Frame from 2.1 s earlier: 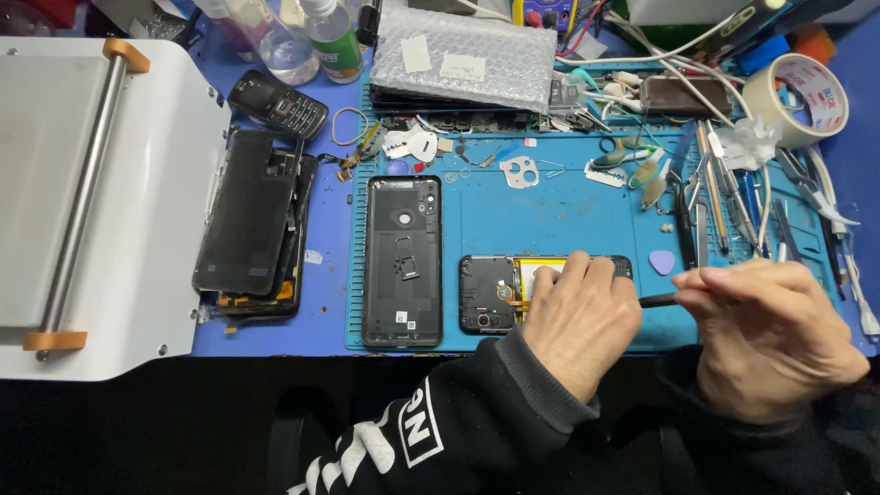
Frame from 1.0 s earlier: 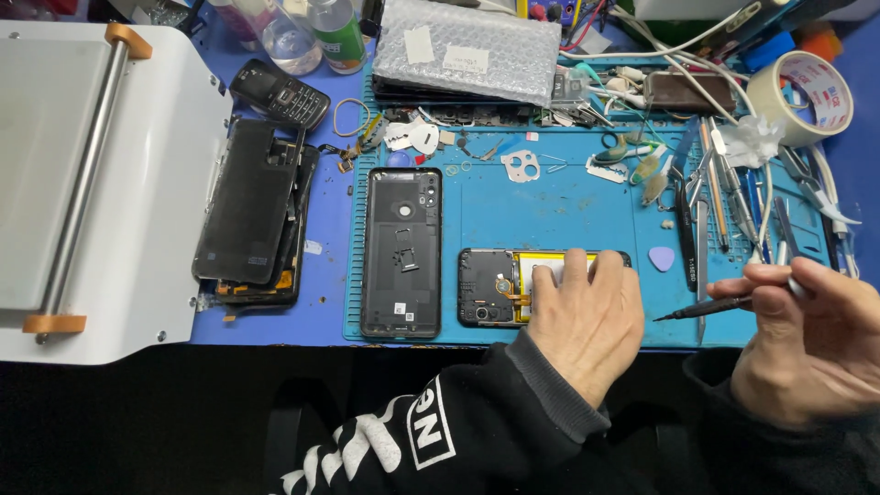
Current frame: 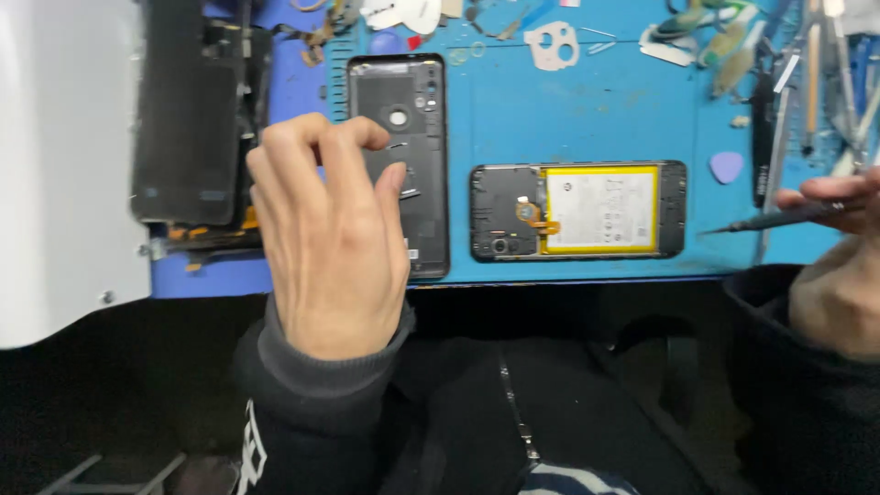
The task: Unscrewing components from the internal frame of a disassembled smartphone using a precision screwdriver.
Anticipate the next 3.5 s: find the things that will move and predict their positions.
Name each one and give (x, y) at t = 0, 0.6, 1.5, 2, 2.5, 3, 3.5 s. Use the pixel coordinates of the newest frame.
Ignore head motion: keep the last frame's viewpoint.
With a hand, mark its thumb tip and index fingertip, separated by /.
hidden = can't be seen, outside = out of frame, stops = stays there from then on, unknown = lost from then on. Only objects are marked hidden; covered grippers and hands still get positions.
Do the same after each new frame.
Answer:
dark precision screwdriver: (795, 226) (794, 230) (762, 250) (762, 230) (741, 230) (738, 227) (749, 218)
left hand: (403, 174)/(382, 144) (627, 255)/(625, 170) (746, 263)/(721, 220) (723, 256)/(721, 219) (641, 237)/(651, 222) (659, 237)/(653, 236) (657, 235)/(654, 228)

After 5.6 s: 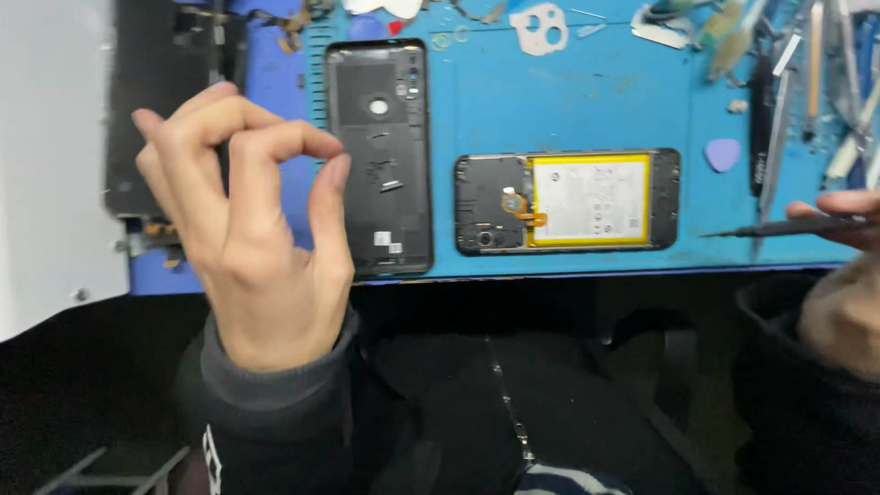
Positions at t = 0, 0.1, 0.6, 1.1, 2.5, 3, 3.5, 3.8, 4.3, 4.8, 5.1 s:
dark precision screwdriver: (804, 226) (789, 214) (794, 221) (779, 238) (776, 246) (769, 241) (757, 241) (784, 204) (768, 215) (752, 221) (773, 208)
left hand: (336, 160)/(319, 146) (435, 202)/(427, 177) (601, 248)/(615, 189) (601, 241)/(616, 189) (600, 239)/(610, 197) (729, 299)/(739, 196) (750, 269)/(722, 218) (744, 239)/(761, 207) (663, 233)/(677, 210) (648, 222)/(659, 209) (650, 219)/(658, 209)
right hand: (866, 226)/(833, 211) (868, 227)/(828, 220) (840, 235)/outside (846, 231)/outside (851, 231)/(862, 227) (772, 256)/(842, 224) (822, 235)/(870, 213) (812, 187)/(831, 173) (843, 190)/(862, 152) (809, 204)/(861, 180) (840, 196)/(861, 153)

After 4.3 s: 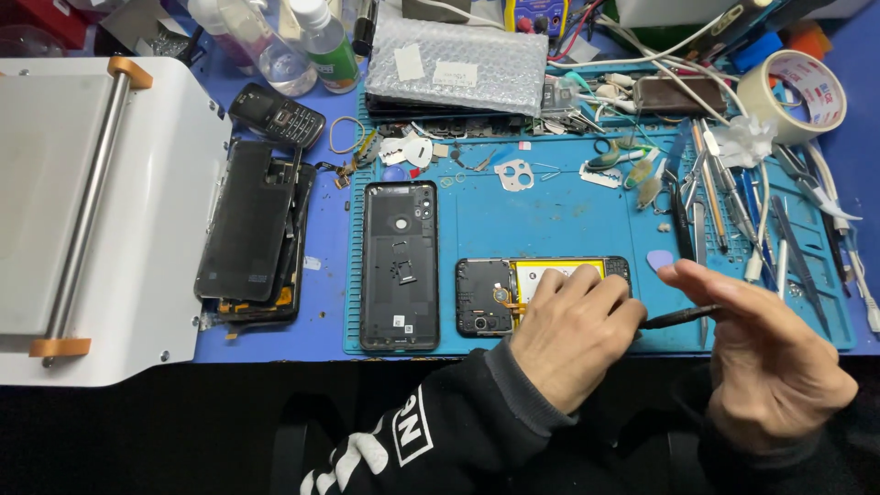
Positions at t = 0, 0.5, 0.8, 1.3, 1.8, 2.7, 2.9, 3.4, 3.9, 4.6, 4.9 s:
dark precision screwdriver: (683, 316) (677, 322) (684, 311) (680, 319) (731, 320) (767, 320) (727, 278) (703, 263) (670, 262) (675, 232) (665, 243)
left hand: (624, 335)/(630, 318) (613, 328)/(619, 318) (613, 325)/(618, 318) (619, 330)/(619, 325) (637, 327)/(626, 328) (413, 290)/(401, 268) (552, 342)/(542, 302) (593, 323)/(586, 292) (635, 286)/(659, 240) (614, 264)/(619, 255) (613, 268)/(612, 266)
right hand: (724, 298)/(722, 273) (712, 309)/(730, 291) (725, 302)/(719, 274) (717, 318)/(728, 291) (778, 312)/(792, 298) (802, 319)/(780, 309) (801, 294)/(776, 278) (739, 274)/(764, 241) (696, 267)/(700, 249) (704, 211)/(701, 182) (688, 219)/(689, 196)

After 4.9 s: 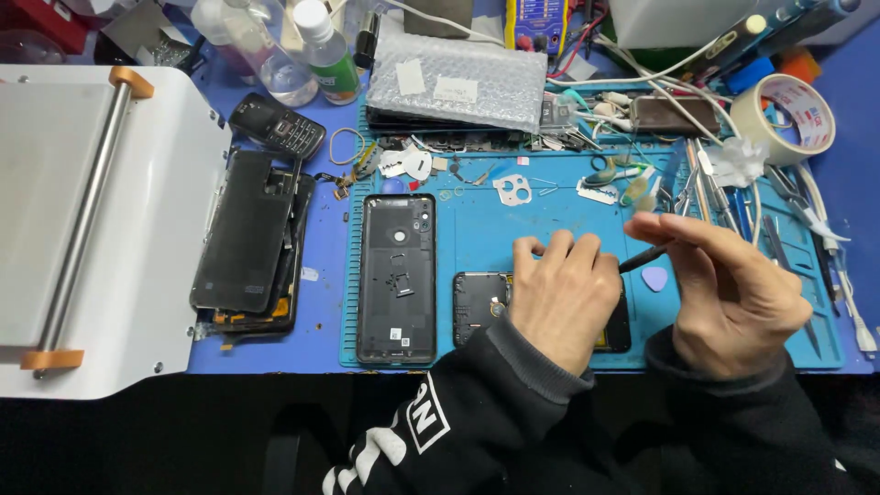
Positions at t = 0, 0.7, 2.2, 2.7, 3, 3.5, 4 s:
dark precision screwdriver: (646, 256) (649, 252) (662, 249) (741, 281) (738, 287) (765, 309) (741, 264)
left hand: (598, 281)/(598, 279) (597, 282)/(597, 279) (601, 275)/(600, 280) (606, 275)/(599, 290) (540, 291)/(540, 277) (398, 295)/(382, 285) (598, 372)/(591, 309)
right hand: (666, 234)/(666, 212) (671, 228)/(675, 202) (671, 242)/(689, 201) (778, 282)/(833, 247) (794, 279)/(781, 258) (824, 299)/(795, 272) (731, 270)/(744, 221)

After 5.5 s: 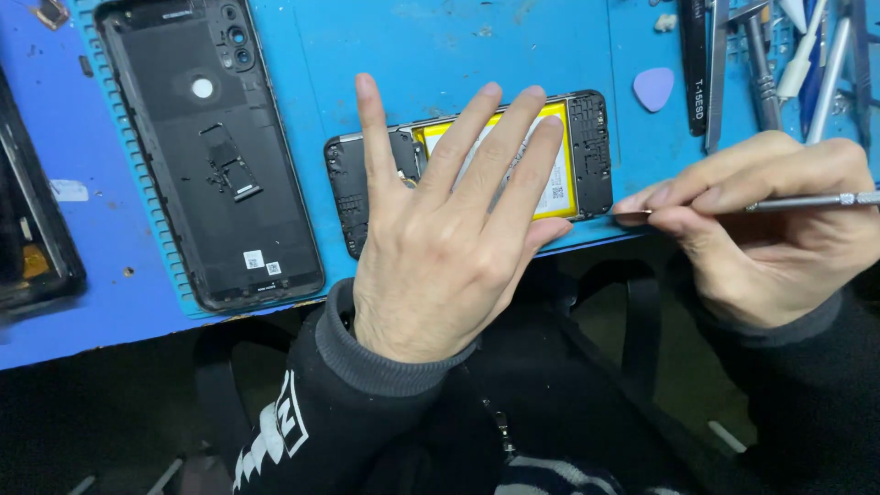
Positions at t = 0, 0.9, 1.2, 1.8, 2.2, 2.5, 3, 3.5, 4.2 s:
silver metal pry tool: (784, 202) (758, 233) (739, 341) (757, 409) (784, 278) (759, 271) (832, 268) (743, 160) (670, 188)
small black plastic speaker cover: (591, 154) (591, 154) (591, 154) (608, 193) (373, 154) (145, 115) (112, 105) stops
left hand: (561, 232)/(549, 122) (555, 241)/(540, 130) (560, 242)/(543, 134) (613, 218)/(637, 157) (311, 214)/(244, 169) (53, 89)/outside outside (456, 290)/(374, 170) (399, 300)/(322, 185)
right hand: (666, 191)/(722, 178) (647, 218)/(662, 209) (650, 272)/(634, 247) (643, 276)/(698, 306) (749, 278)/(797, 260) (703, 290)/(753, 268) (802, 246)/(853, 251) (742, 220)/(745, 169) (728, 231)/(739, 178)

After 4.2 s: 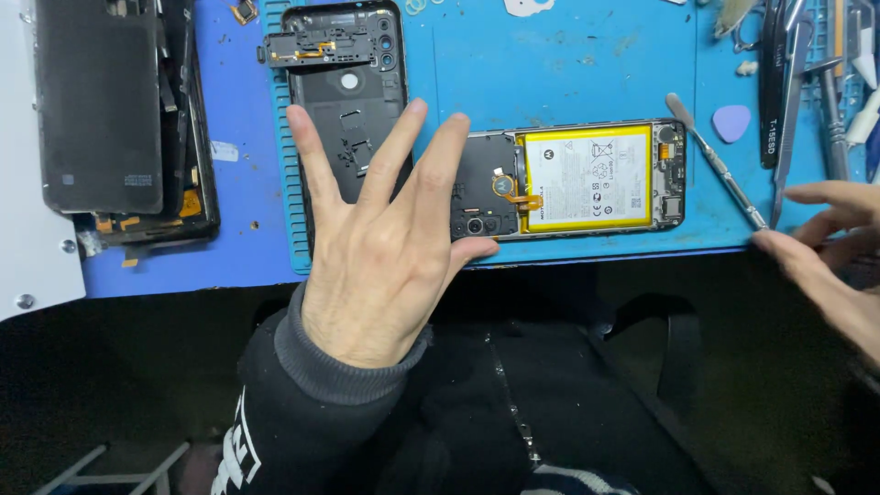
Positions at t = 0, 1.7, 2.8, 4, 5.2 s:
dark precision screwdriver: (833, 124) (863, 170) hidden (546, 90) (557, 99)
left hand: (483, 253)/(453, 127) (505, 260)/(468, 126) (555, 153)/(568, 52) (481, 139)/(502, 109) (443, 133)/(462, 109)
right hand: (782, 245)/(794, 197) outside/(861, 160) (574, 91)/(619, 60) (578, 57)/outside (595, 63)/(590, 14)

